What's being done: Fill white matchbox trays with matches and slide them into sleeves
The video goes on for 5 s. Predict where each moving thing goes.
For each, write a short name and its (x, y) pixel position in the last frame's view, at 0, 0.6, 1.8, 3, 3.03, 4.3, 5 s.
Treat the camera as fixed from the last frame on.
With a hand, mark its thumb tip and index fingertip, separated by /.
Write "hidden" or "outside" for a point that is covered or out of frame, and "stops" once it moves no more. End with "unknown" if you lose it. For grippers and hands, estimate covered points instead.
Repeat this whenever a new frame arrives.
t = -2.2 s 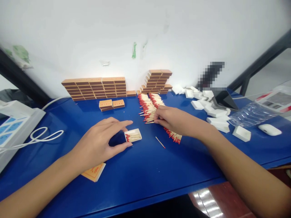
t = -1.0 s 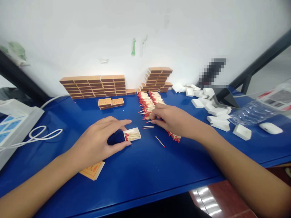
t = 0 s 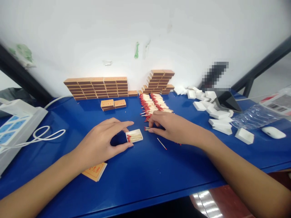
small bunch of red-tipped matches: (148, 129) (138, 134) hidden hidden hidden hidden hidden
small bunch of red-tipped matches: hidden hidden (152, 123) (148, 124) (148, 124) (141, 126) (135, 134)
right hand: (149, 128)/(152, 130) (141, 132)/(143, 133) (157, 121)/(156, 124) (151, 122)/(149, 123) (151, 122)/(149, 123) (146, 125)/(147, 128) (138, 133)/(139, 135)

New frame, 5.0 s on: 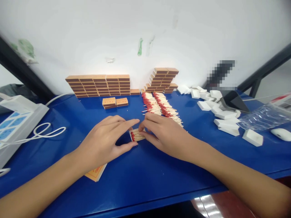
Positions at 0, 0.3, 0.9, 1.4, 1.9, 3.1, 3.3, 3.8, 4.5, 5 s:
small bunch of red-tipped matches: hidden hidden (154, 120) (153, 120) (152, 121) (139, 133) hidden hidden hidden hidden
right hand: (141, 132)/(141, 134) (157, 116)/(156, 118) (161, 119)/(162, 123) (157, 119)/(155, 121) (156, 120)/(158, 122) (143, 130)/(143, 130) (156, 115)/(157, 117) (157, 119)/(154, 121) (160, 121)/(163, 125) (155, 125)/(157, 125)

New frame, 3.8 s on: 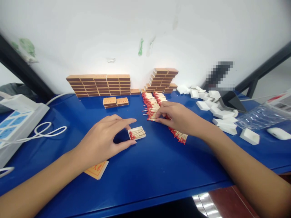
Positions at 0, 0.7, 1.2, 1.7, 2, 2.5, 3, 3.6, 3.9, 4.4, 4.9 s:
small bunch of red-tipped matches: (152, 119) (154, 122) (152, 123) (153, 123) (152, 124) (153, 124) (150, 125) (142, 129) (141, 133) hidden hidden
right hand: (157, 119)/(155, 120) (160, 121)/(163, 125) (155, 124)/(157, 124) (158, 123)/(160, 126) (157, 125)/(158, 127) (159, 123)/(161, 127) (153, 126)/(156, 127) (147, 127)/(150, 129) (144, 130)/(146, 131) (145, 134)/(147, 135) (144, 130)/(145, 132)

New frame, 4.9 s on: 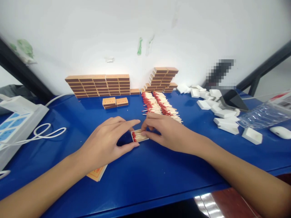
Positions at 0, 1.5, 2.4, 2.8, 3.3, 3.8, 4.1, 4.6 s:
small bunch of red-tipped matches: hidden (150, 124) (140, 130) (140, 133) hidden hidden hidden hidden
small bunch of red-tipped matches: hidden hidden hidden hidden (153, 118) (151, 121) (148, 122) (141, 131)
left hand: (137, 141)/(139, 123) (135, 141)/(139, 122) (137, 141)/(140, 121) (137, 141)/(141, 122) (138, 142)/(139, 136) (135, 140)/(139, 123) (135, 140)/(139, 120) (137, 141)/(141, 117)
right hand: (144, 131)/(144, 133) (152, 123)/(155, 124) (147, 128)/(148, 130) (144, 130)/(144, 132) (157, 117)/(157, 118) (156, 119)/(157, 121) (152, 121)/(153, 123) (147, 129)/(147, 130)

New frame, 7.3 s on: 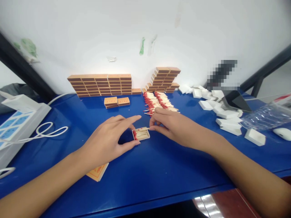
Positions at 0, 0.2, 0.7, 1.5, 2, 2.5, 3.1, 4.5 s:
orange matchbox sleeve: hidden hidden hidden hidden hidden (111, 128) (124, 130) (130, 131)
left hand: (138, 140)/(143, 118) (139, 141)/(144, 119) (139, 142)/(143, 120) (139, 142)/(142, 119) (139, 142)/(143, 118) (121, 136)/(113, 126) (131, 139)/(125, 124) (132, 137)/(135, 122)
right hand: (151, 127)/(153, 129) (148, 130)/(148, 131) (146, 130)/(146, 132) (143, 132)/(143, 134) (144, 129)/(145, 129) (143, 137)/(144, 129) (142, 138)/(142, 129) (132, 140)/(132, 123)

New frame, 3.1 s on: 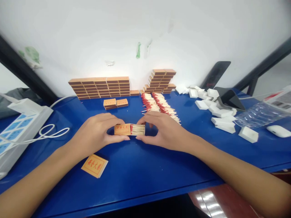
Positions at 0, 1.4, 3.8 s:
orange matchbox sleeve: (122, 130) (127, 130) (121, 99)
left hand: (129, 138)/(123, 124) (129, 136)/(132, 122) (116, 120)/(114, 118)
right hand: (139, 137)/(139, 128) (129, 138)/(130, 123) unknown

